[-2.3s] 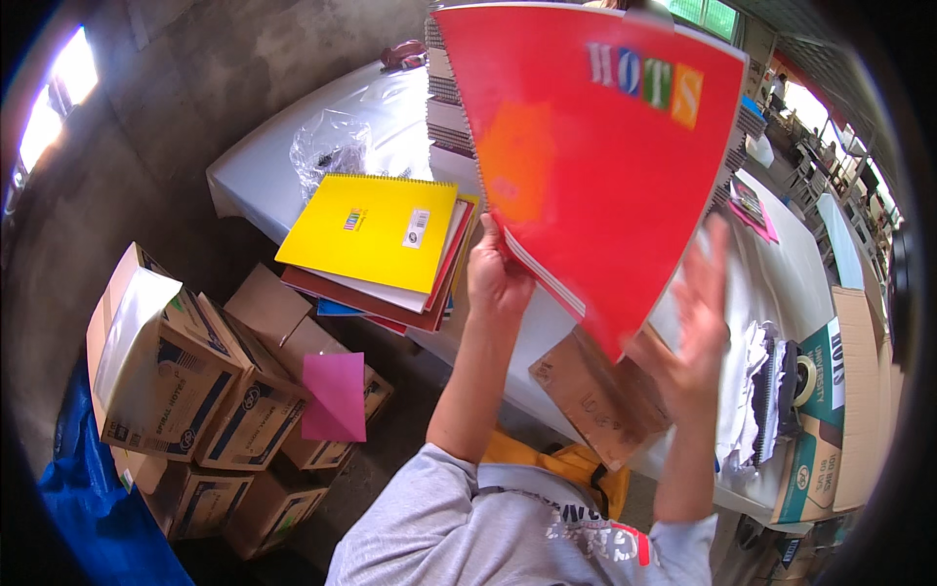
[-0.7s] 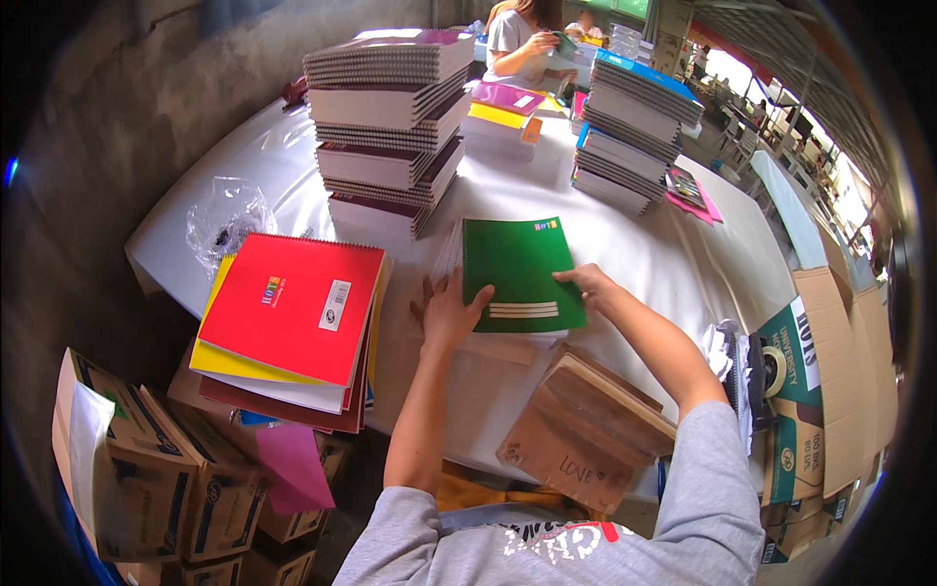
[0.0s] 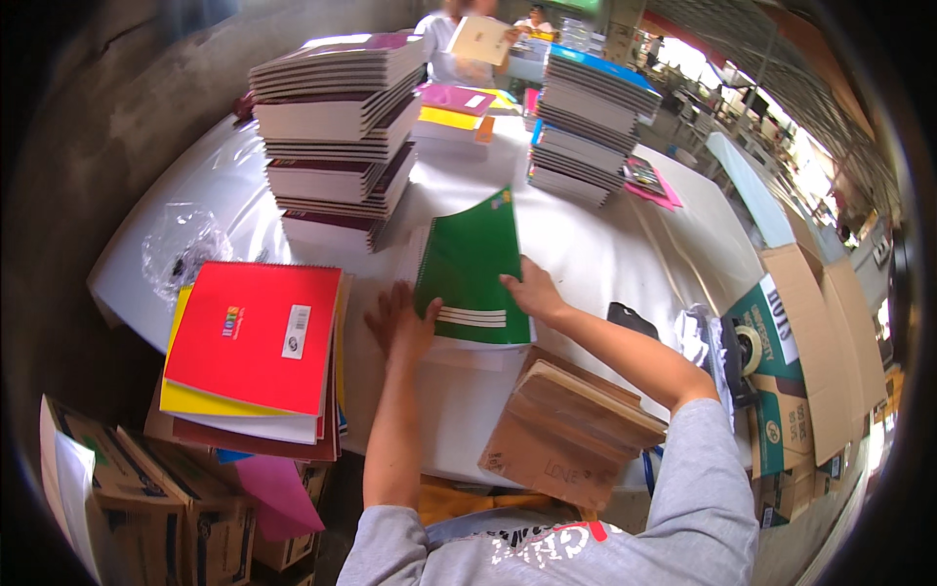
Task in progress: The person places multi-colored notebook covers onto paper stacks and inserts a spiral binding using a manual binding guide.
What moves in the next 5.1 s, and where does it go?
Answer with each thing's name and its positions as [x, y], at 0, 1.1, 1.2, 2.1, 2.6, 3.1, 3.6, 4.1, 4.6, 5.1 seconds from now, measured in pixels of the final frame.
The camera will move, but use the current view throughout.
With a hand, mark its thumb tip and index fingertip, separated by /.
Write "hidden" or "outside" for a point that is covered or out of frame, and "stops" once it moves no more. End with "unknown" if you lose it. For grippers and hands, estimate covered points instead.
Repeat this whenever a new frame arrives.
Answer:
green notebook: [474, 272] [669, 277] [629, 274] [598, 446] [690, 336] [625, 393] [644, 389] [610, 382] stops
left hand: [438, 303]/[403, 284] [494, 341]/[472, 299] [486, 359]/[468, 317] [518, 419]/[493, 387] [527, 341]/[514, 310] [480, 385]/[481, 356] [610, 423]/[598, 380] [693, 410]/[681, 399] [693, 415]/[680, 402] [699, 423]/[681, 395]
right hand: [502, 276]/[511, 264] [666, 358]/[723, 294] [703, 380]/[752, 319] [607, 472]/[618, 454] [713, 372]/[722, 349] [664, 430]/[663, 406] [683, 354]/[684, 345] [738, 410]/[739, 379] [712, 416]/[718, 402] [711, 415]/[707, 395]

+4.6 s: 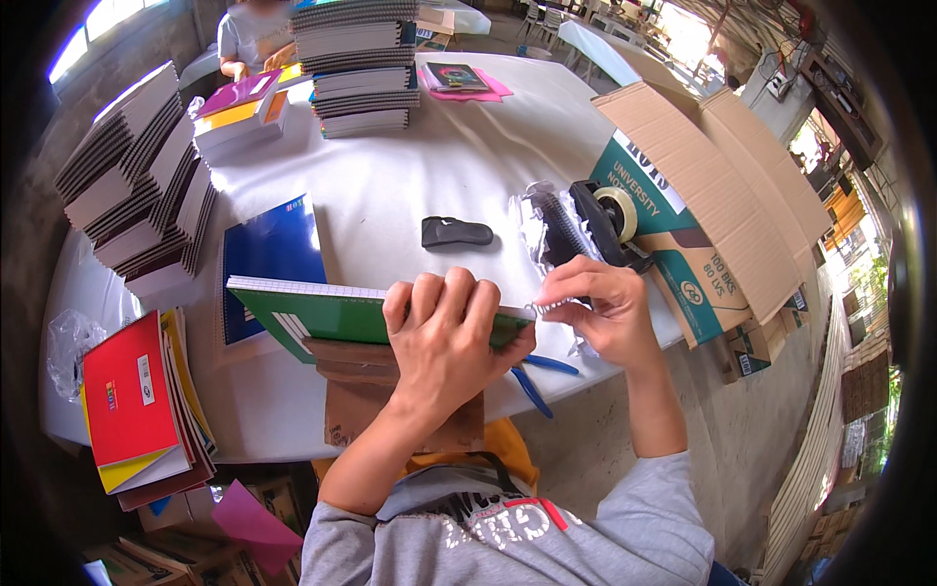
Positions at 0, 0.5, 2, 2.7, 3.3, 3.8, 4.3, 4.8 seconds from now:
green notebook: [369, 316] [371, 316] [350, 335] [362, 330] [361, 332] [361, 331] [368, 325] [384, 325]
spiral binding coil: [553, 306] [550, 314] [553, 323] [556, 343] [568, 361] [502, 340] [554, 340] [510, 319]
black rubber pad tool: [455, 231] [455, 231] [538, 282] [581, 306] [621, 333] [587, 354] [467, 274] [497, 244]
left hand: [520, 319]/[481, 312] [530, 328]/[482, 303] [500, 337]/[433, 329] [505, 329]/[450, 319] [515, 344]/[446, 327] [500, 346]/[440, 330] [497, 348]/[415, 267] [400, 319]/[322, 300]
right hand: [546, 314]/[540, 295] [540, 314]/[523, 291] [536, 281]/[523, 274] [546, 341]/[558, 294] [595, 337]/[581, 339] [557, 343]/[547, 342] [492, 296]/[469, 284] [458, 278]/[432, 259]

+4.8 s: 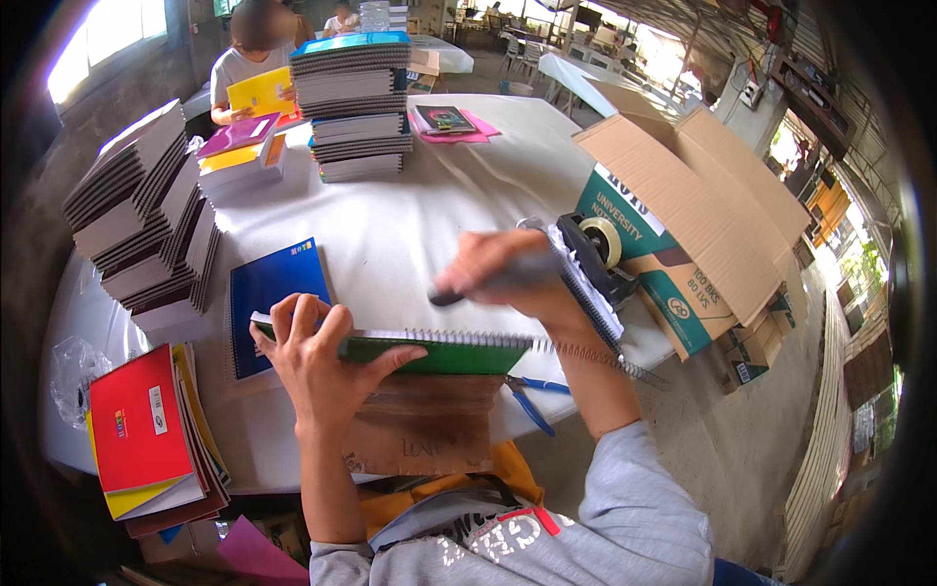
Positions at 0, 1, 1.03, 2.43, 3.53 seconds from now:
green notebook: [398, 355] [412, 341] [413, 343] [244, 264] [380, 368]
spiral binding coil: [512, 343] [437, 315] [428, 319] [224, 163] [473, 360]
black rubber pad tool: [498, 277] [370, 286] [388, 270] hidden [446, 298]
blue-handled pliers: [530, 396] [530, 396] [530, 396] [523, 407] [495, 483]
left hand: [412, 349]/[342, 332] [383, 340]/[303, 311] [376, 337]/[292, 309] [109, 269]/[120, 266] [426, 433]/[452, 407]
right hand: [464, 309]/[441, 293] [380, 303]/[363, 294] [375, 303]/[355, 292] [517, 395]/[514, 348] [476, 475]/[481, 438]

